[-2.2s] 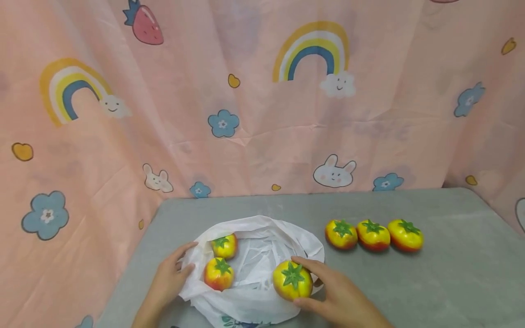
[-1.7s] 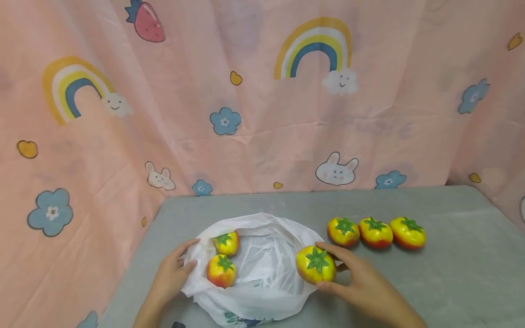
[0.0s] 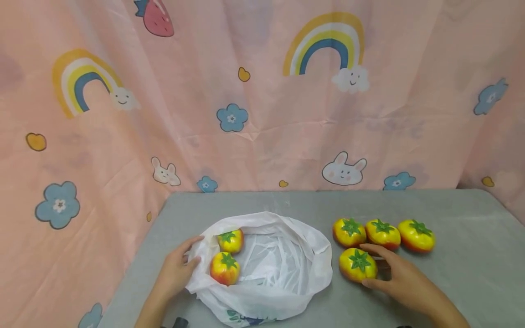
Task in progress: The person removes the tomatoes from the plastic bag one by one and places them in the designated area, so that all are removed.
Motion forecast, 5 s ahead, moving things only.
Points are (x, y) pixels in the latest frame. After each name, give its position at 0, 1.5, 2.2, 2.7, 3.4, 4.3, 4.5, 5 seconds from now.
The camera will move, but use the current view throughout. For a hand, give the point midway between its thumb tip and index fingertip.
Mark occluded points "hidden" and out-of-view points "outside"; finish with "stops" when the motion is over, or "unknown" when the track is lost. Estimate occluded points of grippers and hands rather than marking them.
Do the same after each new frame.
right hand: (365, 260) (367, 262) (366, 261) (366, 260) (312, 230) (242, 252) (240, 262) (235, 269)

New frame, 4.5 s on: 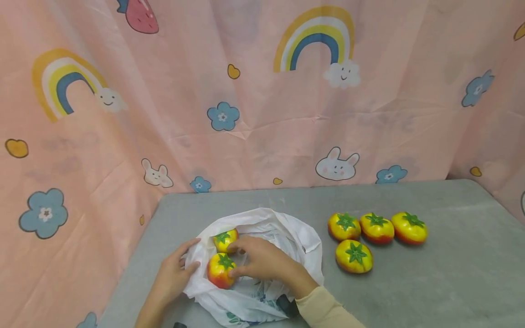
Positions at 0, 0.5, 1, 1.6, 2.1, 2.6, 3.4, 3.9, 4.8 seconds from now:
yellow-red tomato: (221, 271) (223, 271) (239, 265) (239, 265) (240, 266) (243, 262) (278, 259) (302, 260) (329, 262)
right hand: (236, 263) (232, 269) (248, 262) (245, 263) (247, 266) (253, 262) (285, 257) (309, 259) (336, 258)

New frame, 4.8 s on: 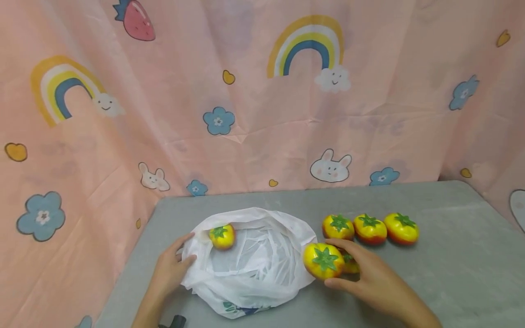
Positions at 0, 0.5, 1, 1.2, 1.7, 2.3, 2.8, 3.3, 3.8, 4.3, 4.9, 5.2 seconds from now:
yellow-red tomato: (323, 261) (331, 262) (340, 257) (344, 255) (354, 251) (373, 247) (384, 249) (386, 253) (383, 258) stops
right hand: (329, 258) (338, 261) (346, 255) (352, 253) (362, 249) (380, 244) (392, 243) (392, 249) (392, 253) (392, 253) (371, 230) (305, 225)

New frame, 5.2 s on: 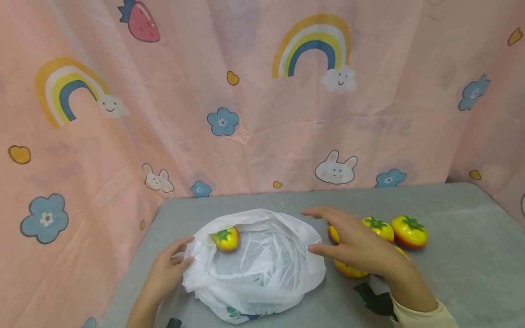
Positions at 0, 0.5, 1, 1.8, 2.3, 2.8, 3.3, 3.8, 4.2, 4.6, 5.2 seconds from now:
yellow-red tomato: (226, 240) (226, 240) (226, 240) (224, 241) (222, 251) (224, 262) (227, 265) (243, 259) (244, 258) (245, 254) (260, 244)
right hand: (311, 228) (263, 237) (245, 238) (236, 244) (234, 249) (239, 259) (238, 265) (251, 259) (253, 260) (256, 255) (269, 244)

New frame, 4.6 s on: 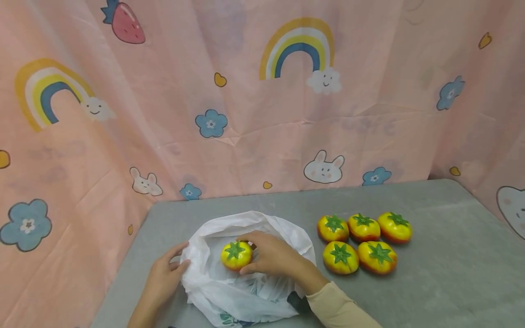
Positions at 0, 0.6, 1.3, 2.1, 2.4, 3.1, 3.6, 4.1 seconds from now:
yellow-red tomato: (236, 255) (250, 244) (268, 247) (304, 260) (322, 262) (350, 268) (365, 269) (382, 258)
right hand: (247, 256) (259, 244) (276, 246) (311, 258) (329, 262) (358, 268) (374, 271) (392, 259)

